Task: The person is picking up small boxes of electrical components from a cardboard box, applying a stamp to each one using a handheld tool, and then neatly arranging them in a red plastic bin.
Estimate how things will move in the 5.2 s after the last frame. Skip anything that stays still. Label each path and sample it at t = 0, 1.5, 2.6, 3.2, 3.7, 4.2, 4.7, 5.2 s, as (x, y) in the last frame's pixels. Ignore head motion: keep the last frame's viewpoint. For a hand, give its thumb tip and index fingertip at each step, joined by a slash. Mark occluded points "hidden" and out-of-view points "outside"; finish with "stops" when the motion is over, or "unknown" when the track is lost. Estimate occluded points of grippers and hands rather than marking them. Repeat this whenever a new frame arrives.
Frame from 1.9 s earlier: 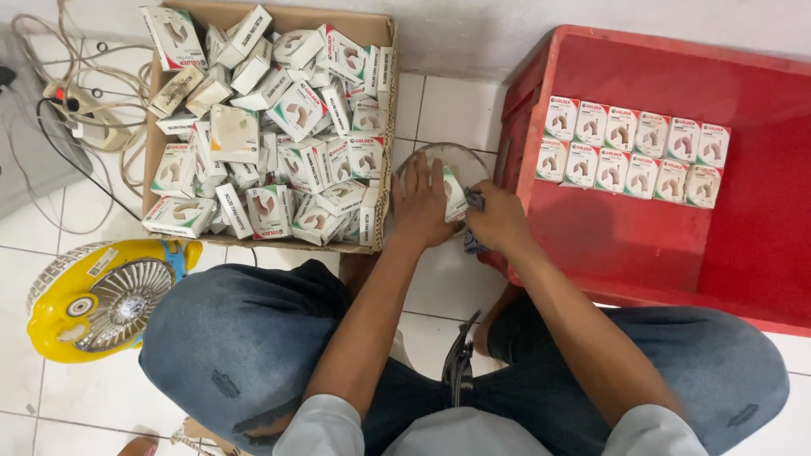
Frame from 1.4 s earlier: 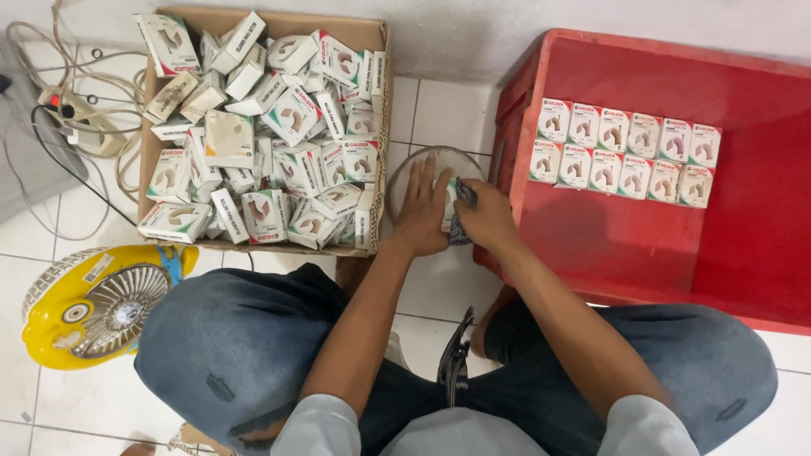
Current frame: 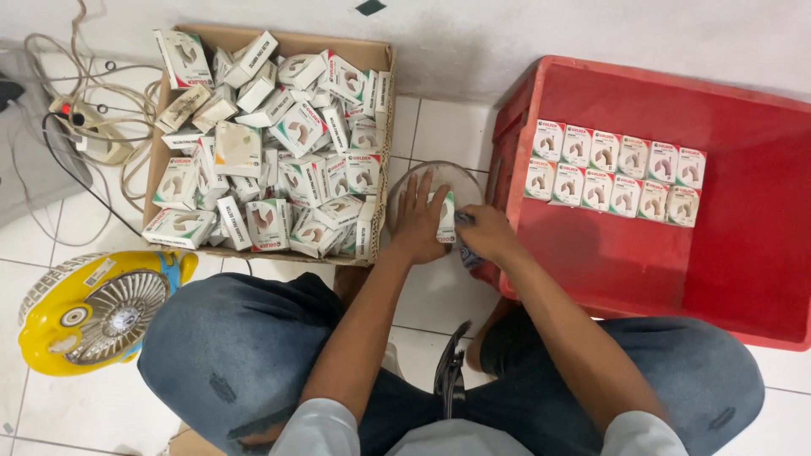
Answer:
right hand: (453, 226)/(453, 213) (454, 219)/(450, 205) (453, 215)/(456, 201) (458, 211)/(455, 194) (457, 217)/(453, 204) (453, 216)/(452, 206) (454, 221)/(453, 210) (452, 224)/(456, 212)

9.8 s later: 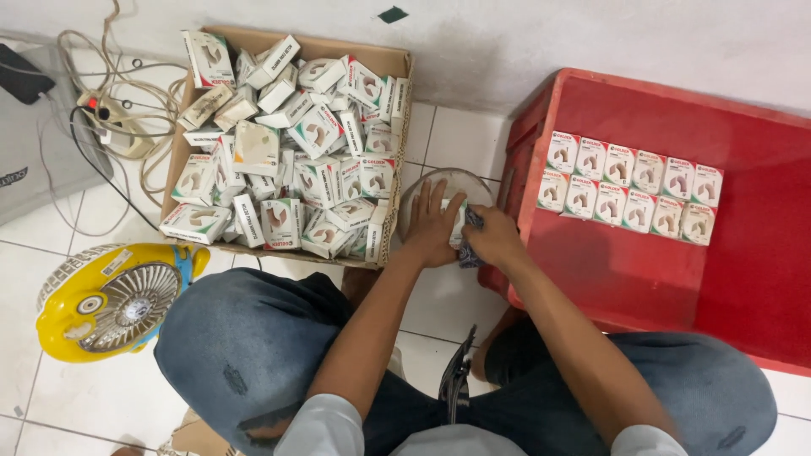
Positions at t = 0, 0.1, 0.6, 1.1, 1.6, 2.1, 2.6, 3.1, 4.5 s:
dark blue patterned cloth: (470, 237) (473, 243) (482, 259) (495, 238) (476, 228) (477, 236) (491, 243) (471, 221) (477, 206)
left hand: (456, 253)/(463, 193) (460, 254)/(462, 193) (463, 255)/(463, 194) (470, 243)/(444, 180) (459, 241)/(456, 191) (465, 237)/(461, 189) (455, 239)/(448, 178) (448, 232)/(444, 188) (440, 229)/(445, 196)
right hand: (464, 223)/(469, 206) (461, 230)/(465, 216) (464, 253)/(465, 242) (483, 227)/(482, 213) (470, 217)/(471, 200) (465, 224)/(469, 214) (484, 239)/(480, 219) (491, 242)/(467, 227) (490, 230)/(471, 210)

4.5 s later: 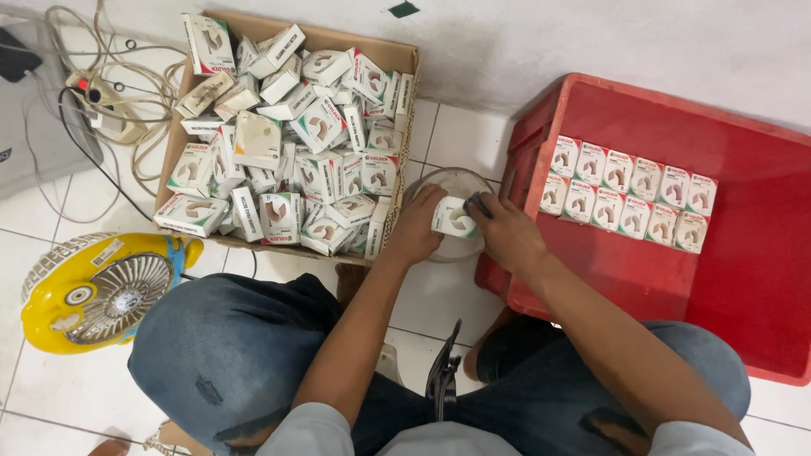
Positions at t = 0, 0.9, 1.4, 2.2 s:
dark blue patterned cloth: (478, 206) (465, 229) (464, 223) (472, 207)
right hand: (490, 230)/(471, 210) (487, 247)/(460, 230) (483, 244)/(459, 225) (488, 226)/(466, 207)

